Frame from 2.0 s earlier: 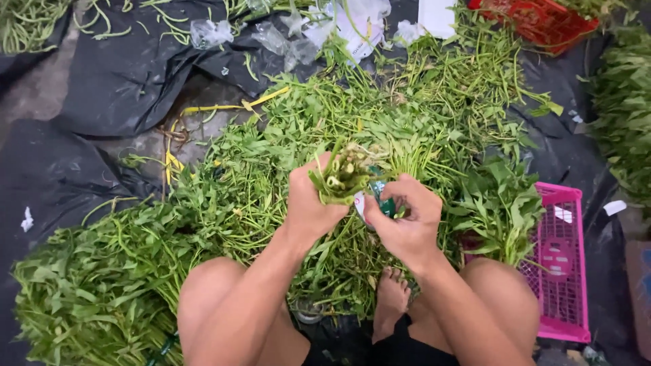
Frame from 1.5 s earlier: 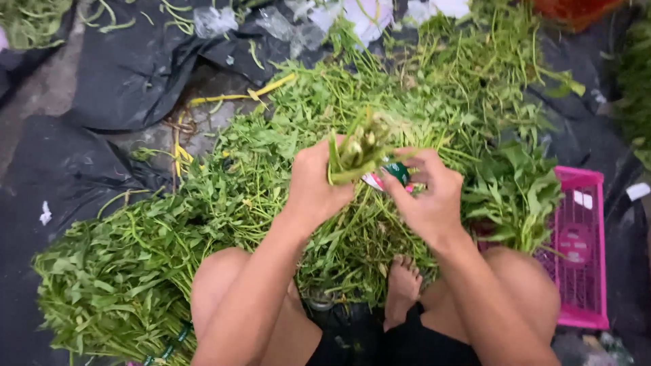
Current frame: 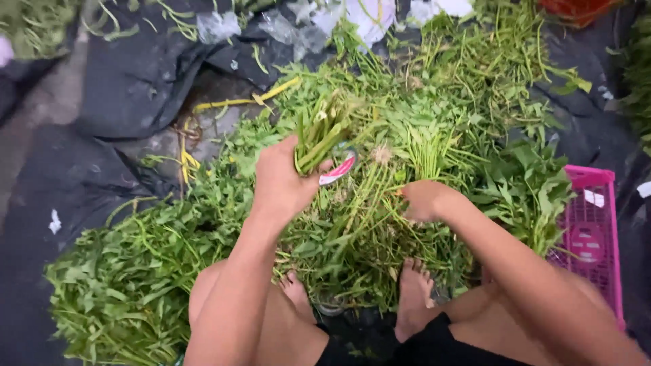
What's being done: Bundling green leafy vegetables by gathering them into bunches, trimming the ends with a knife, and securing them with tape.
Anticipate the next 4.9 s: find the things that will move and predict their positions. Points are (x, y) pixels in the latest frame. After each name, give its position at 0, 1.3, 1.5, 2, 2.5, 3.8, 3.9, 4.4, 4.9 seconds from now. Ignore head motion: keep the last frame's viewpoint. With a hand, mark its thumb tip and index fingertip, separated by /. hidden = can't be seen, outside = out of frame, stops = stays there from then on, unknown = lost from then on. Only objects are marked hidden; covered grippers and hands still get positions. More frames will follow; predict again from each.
bunch of water spinach: (317, 142) (294, 157) (296, 164) (287, 171) (267, 170) (279, 170) (279, 170) (283, 173) (277, 176)
green printed tape roll: (339, 167) (333, 141) (334, 148) (324, 144) (321, 149) (322, 147) (324, 150) (327, 149) (321, 149)
red utility knife: (401, 191) (417, 140) (397, 160) (384, 169) (397, 164) (386, 170) (392, 161) (386, 168) (385, 166)
left hand: (335, 160)/(315, 162) (324, 177)/(316, 159) (325, 180)/(320, 178) (319, 188)/(293, 157) (328, 184)/(315, 179) (337, 183)/(304, 151) (340, 184)/(300, 153) (339, 181)/(317, 166) (331, 188)/(316, 152)
right hand: (410, 215)/(413, 206) (431, 156)/(430, 143) (424, 162)/(400, 154) (404, 178)/(387, 160) (413, 176)/(402, 147) (395, 178)/(389, 156) (401, 167)/(398, 148) (399, 178)/(389, 156) (398, 174)/(386, 156)

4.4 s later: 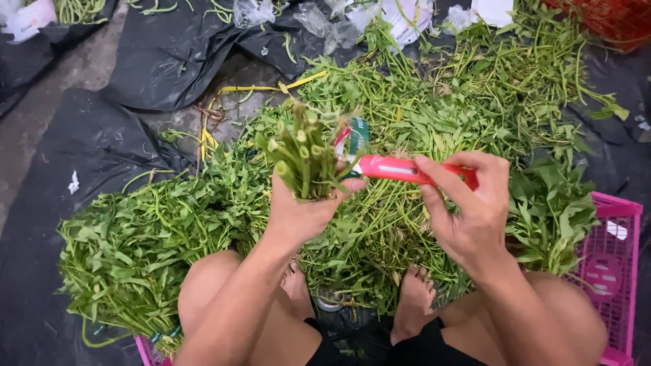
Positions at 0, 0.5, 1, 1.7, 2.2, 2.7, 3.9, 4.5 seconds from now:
bunch of water spinach: (306, 163) (301, 165) (294, 162) (301, 162) (302, 166) (300, 165) (301, 165) (322, 163)
green printed tape roll: (353, 144) (348, 143) (344, 140) (350, 138) (349, 140) (349, 141) (354, 148) (381, 165)
red utility knife: (411, 171) (410, 169) (408, 169) (414, 166) (422, 163) (426, 160) (449, 133) (469, 161)
left hand: (361, 178)/(340, 160) (353, 183)/(342, 145) (349, 177)/(334, 168) (353, 186)/(336, 166) (358, 182)/(341, 163) (350, 185)/(338, 167) (359, 190)/(342, 171) (380, 199)/(369, 186)
right hand: (423, 183)/(415, 159) (423, 178)/(413, 159) (420, 179)/(414, 156) (426, 175)/(419, 155) (436, 174)/(428, 152) (441, 170)/(436, 147) (455, 158)/(438, 145) (401, 188)/(442, 202)

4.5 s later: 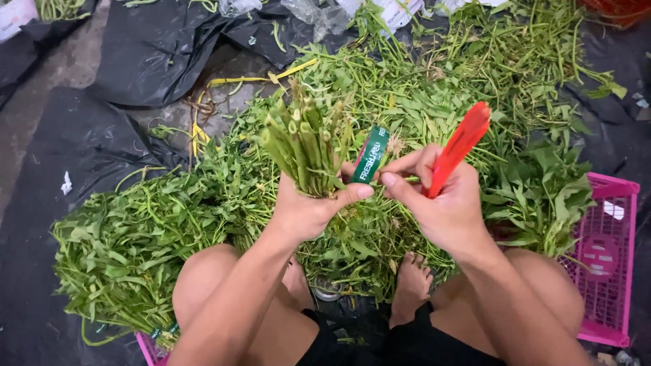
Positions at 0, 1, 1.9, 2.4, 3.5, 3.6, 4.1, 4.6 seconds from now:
bunch of water spinach: (308, 156) (329, 155) (326, 157) (319, 146) (322, 153) (324, 154) (318, 150) (298, 139)
green printed tape roll: (369, 156) (373, 163) (376, 183) (366, 186) (368, 189) (368, 190) (364, 186) (352, 167)
red utility knife: (458, 148) (449, 143) (458, 157) (454, 164) (446, 171) (446, 170) (443, 170) (462, 141)
left hand: (368, 190)/(358, 178) (370, 196)/(349, 168) (365, 194)/(352, 146) (346, 186)/(348, 165) (346, 190)/(337, 163) (349, 190)/(335, 165) (341, 187)/(318, 161) (330, 165)/(329, 153)
right hand: (390, 179)/(431, 191) (394, 170)/(426, 188) (389, 180)/(423, 196) (385, 194)/(420, 204) (390, 192)/(419, 206) (388, 194)/(418, 206) (385, 197)/(414, 206) (419, 140)/(410, 149)

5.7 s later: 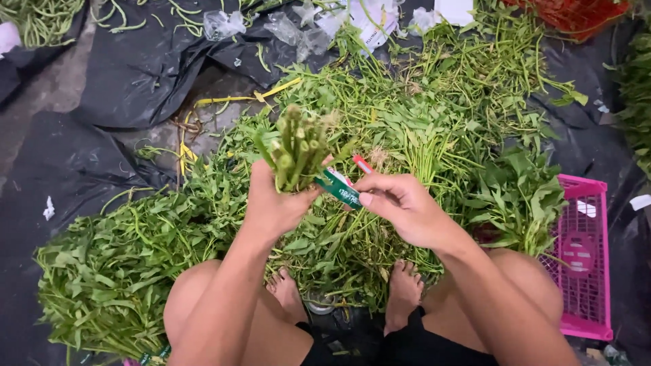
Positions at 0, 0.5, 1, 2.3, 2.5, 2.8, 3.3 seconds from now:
bunch of water spinach: (295, 155) (287, 145) (320, 188) (341, 128) (350, 135) (330, 126) (322, 116)
green printed tape roll: (340, 189) (339, 191) (354, 197) (371, 168) (378, 170) (373, 166) (373, 161)
left hand: (325, 179)/(321, 161) (329, 192)/(317, 162) (325, 186)/(341, 174) (355, 161)/(354, 142) (360, 162)/(357, 156) (351, 154)/(352, 133) (366, 148)/(357, 126)
right hand: (367, 197)/(351, 202) (367, 206)/(343, 200) (368, 201)/(345, 190) (389, 171)/(366, 177) (392, 173)/(366, 177) (391, 166)/(370, 189) (388, 176)/(374, 195)

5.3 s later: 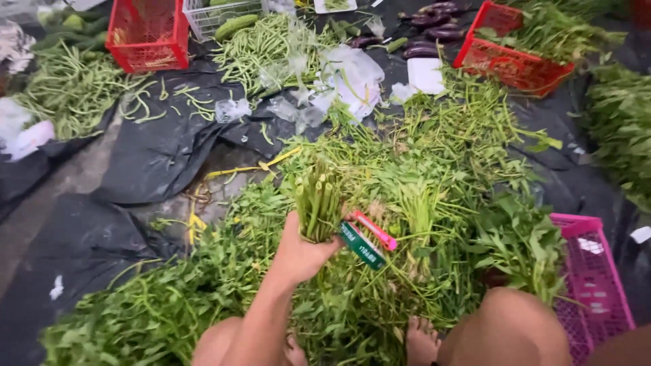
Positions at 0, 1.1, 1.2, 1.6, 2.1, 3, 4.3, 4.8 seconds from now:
bunch of water spinach: (319, 206) (316, 202) (314, 200) (302, 200) (322, 206) (328, 208) (325, 205) (312, 197)
green printed tape roll: (361, 246) (354, 242) (353, 240) (345, 235) (351, 239) (352, 240) (352, 239) (362, 211)
left hand: (336, 240)/(338, 221) (338, 230)/(339, 208) (334, 234)/(339, 208) (329, 231)/(330, 204) (336, 228)/(333, 228) (327, 237)/(335, 233) (334, 229)/(344, 220) (350, 213)/(330, 206)
right hand: (413, 332)/(417, 322) (578, 323)/(565, 273) unknown

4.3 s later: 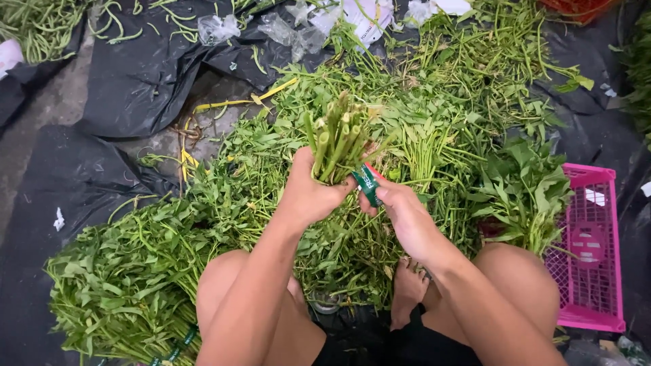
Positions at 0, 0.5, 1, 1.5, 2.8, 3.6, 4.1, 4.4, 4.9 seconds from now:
bunch of water spinach: (338, 145) (322, 135) (347, 147) (367, 178) (370, 187) (352, 174) stops
green printed tape roll: (367, 185) (380, 154) (381, 155) (394, 195) (380, 215) (382, 201) (378, 207) stops
left hand: (347, 174)/(359, 164) (366, 155)/(343, 147) (368, 186)/(363, 167) (365, 216)/(371, 200) (363, 223)/(360, 211) (356, 214)/(358, 193) (349, 213)/(352, 196) (358, 219)/(349, 199) (355, 219)/(350, 194)
right hand: (380, 187)/(360, 204) (380, 188)/(357, 184) (380, 188)/(391, 179) (398, 205)/(398, 201) (384, 199)/(379, 206) (386, 208)/(383, 194) (381, 211)/(378, 198) (378, 214)/(377, 199) (375, 214)/(375, 203)

